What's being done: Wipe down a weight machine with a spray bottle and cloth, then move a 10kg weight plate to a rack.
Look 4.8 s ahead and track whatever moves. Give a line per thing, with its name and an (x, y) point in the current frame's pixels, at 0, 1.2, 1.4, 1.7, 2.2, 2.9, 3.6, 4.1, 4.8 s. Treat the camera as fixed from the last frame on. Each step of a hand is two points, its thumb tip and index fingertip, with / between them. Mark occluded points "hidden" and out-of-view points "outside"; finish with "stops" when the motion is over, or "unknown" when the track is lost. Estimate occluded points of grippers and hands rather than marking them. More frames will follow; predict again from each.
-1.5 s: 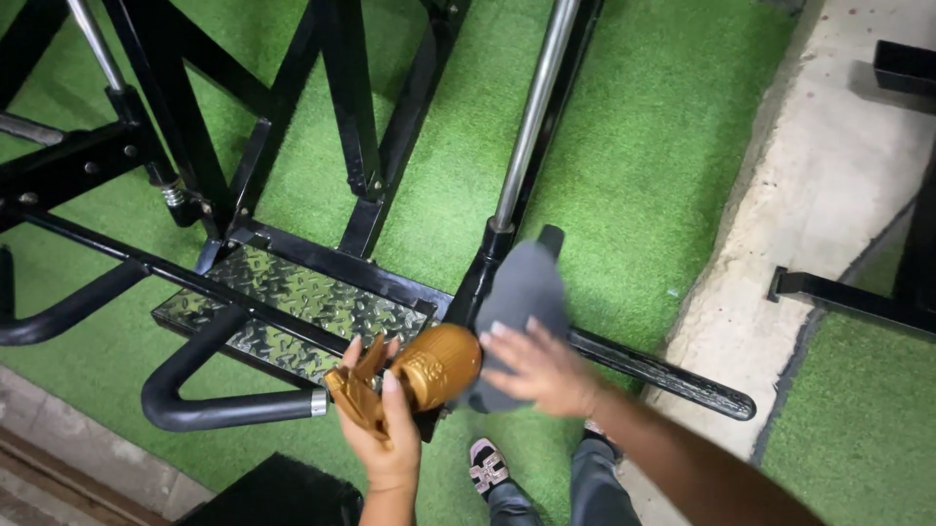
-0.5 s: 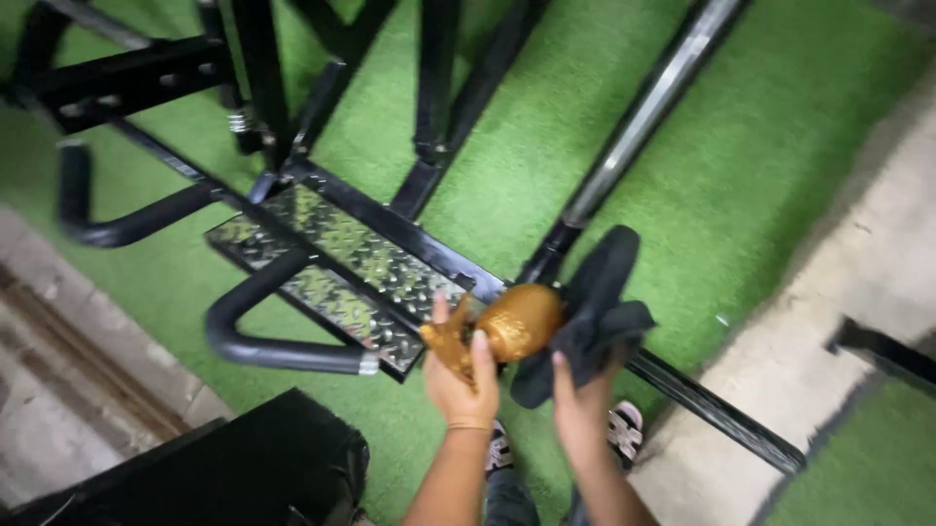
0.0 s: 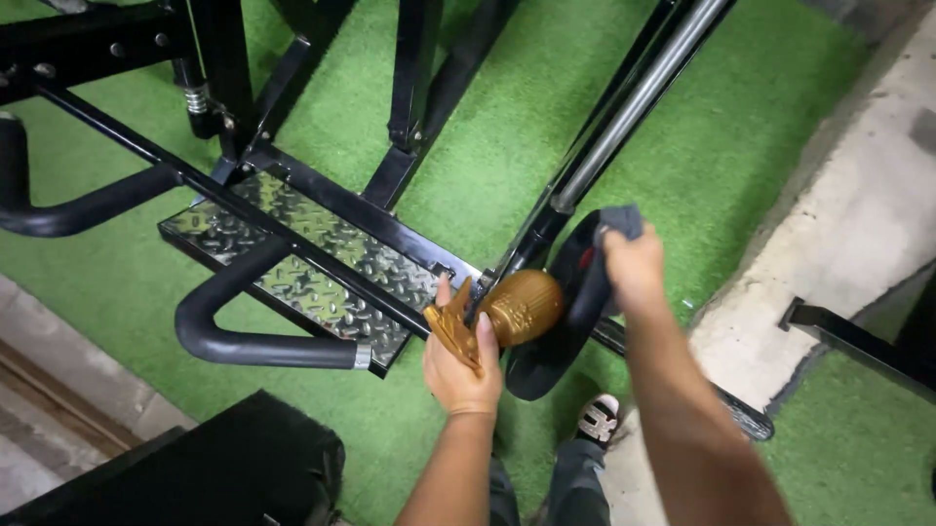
amber spray bottle: (505, 314) (499, 310) (496, 305) (498, 305) (501, 309) (494, 306) (491, 303) (483, 304) (482, 299)
dark gray cloth: (619, 228) (593, 252) (585, 267) (599, 287) (600, 250) (632, 246) (618, 251) (580, 280) (525, 370)
left hand: (487, 317)/(445, 280) (481, 310)/(435, 275) (480, 307)/(434, 273) (482, 307)/(445, 274) (492, 308)/(447, 269) (477, 304)/(437, 272) (472, 302)/(428, 270) (465, 301)/(420, 268) (461, 296)/(410, 264)
right hand: (608, 234)/(623, 224) (590, 246)/(608, 233) (552, 308)/(569, 281) (618, 291)/(632, 279) (580, 286)/(598, 262) (635, 265)/(607, 253) (607, 235)/(609, 227) (569, 288)/(577, 245) (501, 414)/(484, 394)

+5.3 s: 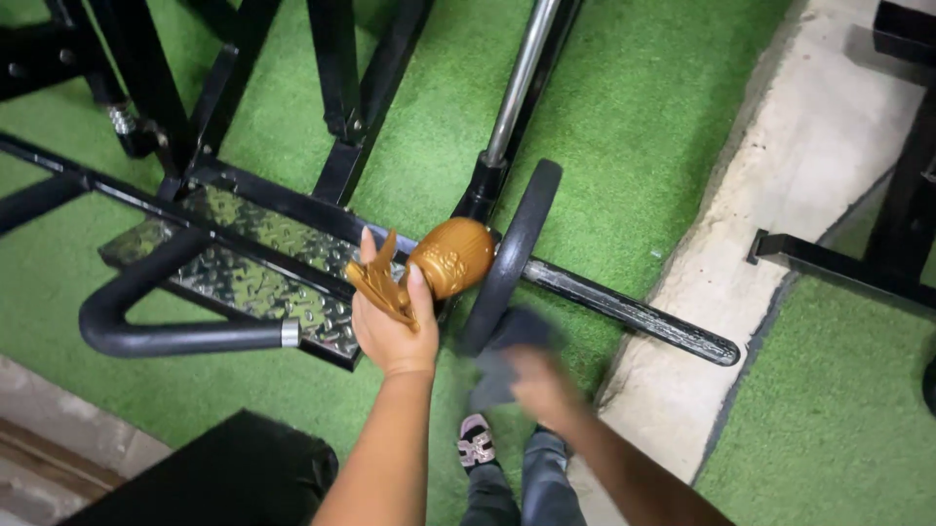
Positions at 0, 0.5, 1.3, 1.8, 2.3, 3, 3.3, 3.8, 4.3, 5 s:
amber spray bottle: (433, 266) (453, 272) (462, 266) (454, 271) (424, 285) (311, 472) (364, 441) (387, 413) (425, 372) (429, 356)
dark gray cloth: (509, 355) (592, 286) (697, 350) (563, 293) (578, 274) (380, 422) (379, 437) (433, 394) (463, 357) (452, 348)
left hand: (419, 269)/(362, 235) (436, 276)/(379, 240) (450, 269)/(390, 229) (446, 275)/(389, 236) (429, 291)/(385, 247) (340, 463)/(290, 418) (372, 446)/(348, 410) (419, 409)/(393, 378) (433, 410)/(390, 372) (437, 389)/(417, 356)
right hand: (525, 376)/(517, 353) (537, 266)/(557, 248) (731, 325)/(734, 317) (602, 295)/(578, 284) (591, 296)/(582, 249) (387, 440)/(380, 397) (358, 468)/(369, 426) (413, 405)/(416, 388) (450, 362)/(466, 351) (439, 362)/(457, 343)

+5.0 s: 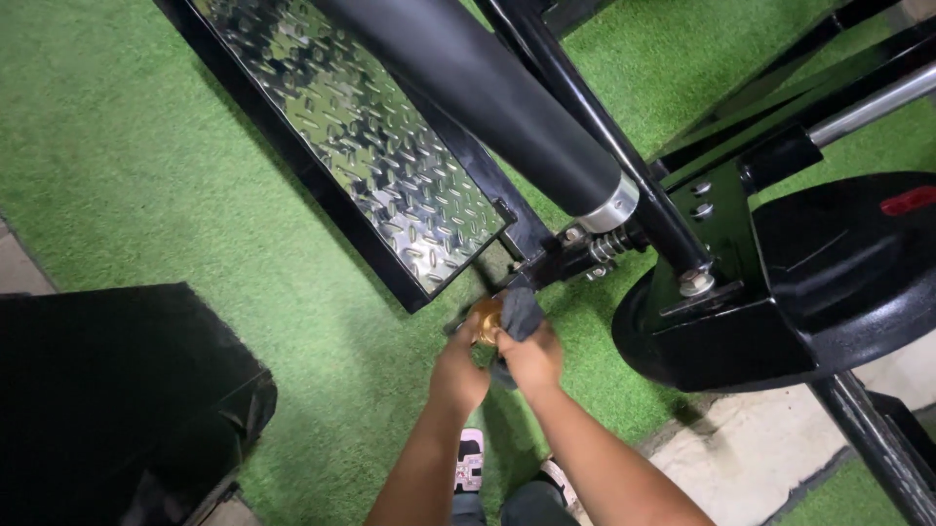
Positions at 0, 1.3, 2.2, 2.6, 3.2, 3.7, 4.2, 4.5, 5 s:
amber spray bottle: (487, 320) (500, 341) stops
dark gray cloth: (519, 321) hidden hidden hidden hidden hidden (482, 318) stops
black 10 kg weight plate: (797, 285) (797, 285) (839, 278) (822, 289) (835, 269) (835, 311) (905, 431) (912, 459) (898, 481)
left hand: (485, 366)/(473, 313) (656, 459)/(670, 384) (795, 352)/(776, 278) (809, 350)/(786, 296) (835, 324)/(808, 279) (888, 361)/(855, 311) (934, 503)/(891, 450) outside/(899, 473) outside/(901, 464)
right hand: (498, 332)/(525, 318) (864, 433)/(867, 409) (916, 280)/(894, 226) (876, 259)/(860, 247) (884, 241)/(862, 233) (908, 280)/(885, 268) outside (870, 450)/(865, 422) (648, 492)/(630, 484)

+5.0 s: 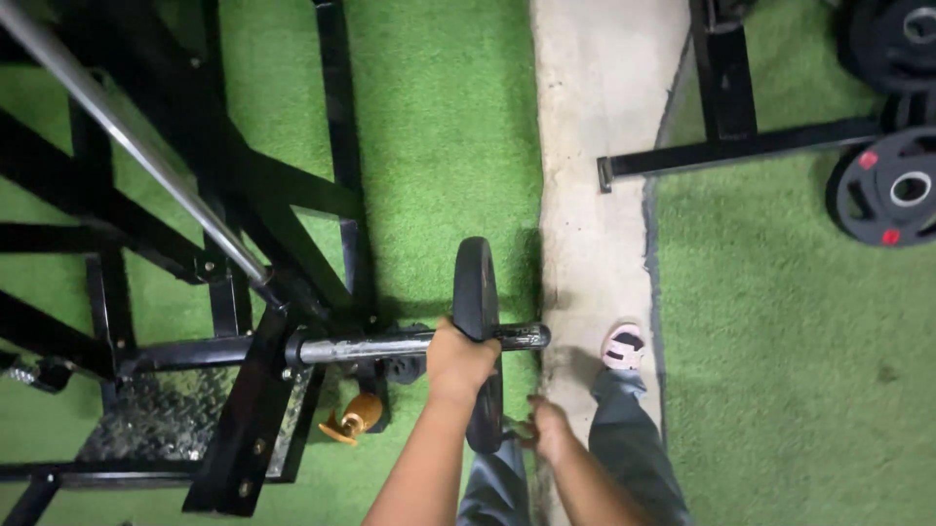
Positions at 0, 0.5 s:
left hand: (494, 343)/(465, 337) (511, 283)/(460, 242)
right hand: (533, 397)/(528, 398) (503, 387)/(493, 396)

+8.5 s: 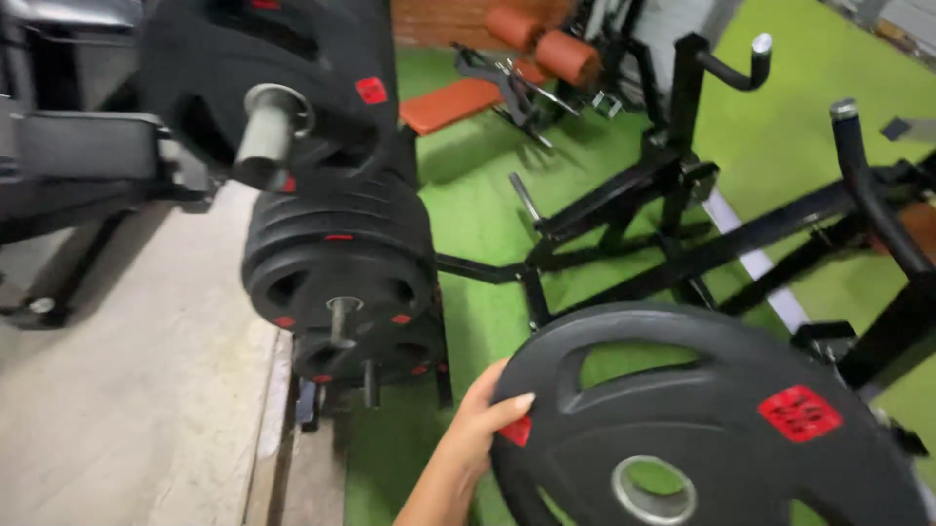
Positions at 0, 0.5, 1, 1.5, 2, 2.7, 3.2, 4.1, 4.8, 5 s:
black 10 kg weight plate: (673, 475) (717, 494) (661, 400) (600, 272) (532, 203) (419, 141) (362, 4) outside (136, 85) (119, 112)
left hand: (525, 399)/(529, 357) (579, 386)/(585, 347) (525, 330)/(526, 293) (477, 240)/(472, 217) (413, 184)/(409, 166) (292, 151)/(288, 130) (253, 9)/outside (149, 4)/(114, 11) (117, 68)/(88, 85) (109, 97)/(90, 119)

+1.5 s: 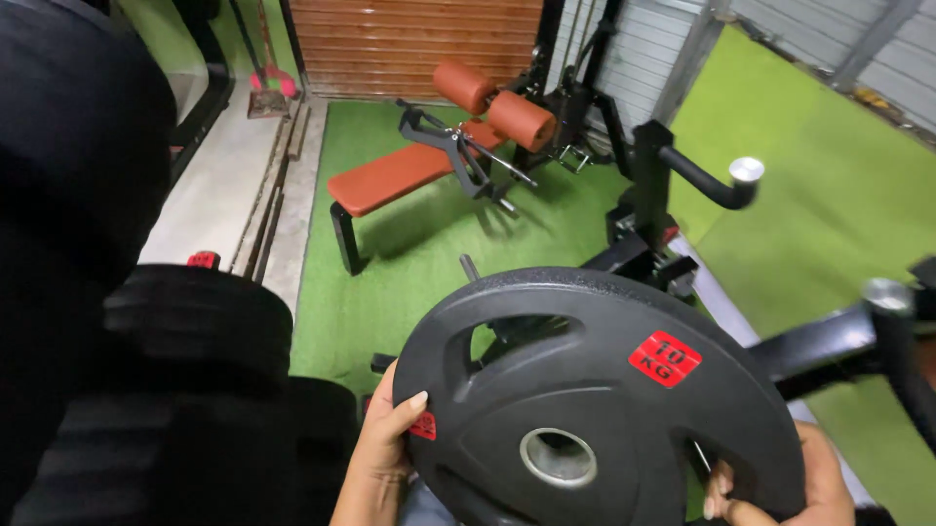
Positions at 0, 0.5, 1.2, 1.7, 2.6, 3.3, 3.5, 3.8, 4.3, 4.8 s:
black 10 kg weight plate: (570, 444) (493, 350) (365, 272) (333, 98) (181, 65) (118, 153) (94, 182) (57, 218) (23, 270) (23, 272)
left hand: (421, 397)/(427, 352) (355, 320)/(362, 284) (222, 274)/(231, 239) (212, 104)/(200, 85) (128, 82)/(91, 89) (86, 147)/(53, 165) (71, 178)/(47, 202) (38, 210)/(19, 232) outside outside
right hand: (735, 496)/(755, 445) (630, 390)/(647, 333) (493, 278)/(495, 225) (429, 94)/(425, 56) (214, 36)/(190, 34) (87, 130)/(97, 148) (41, 163)/(54, 181) outside/(11, 230) outside outside/(2, 337)

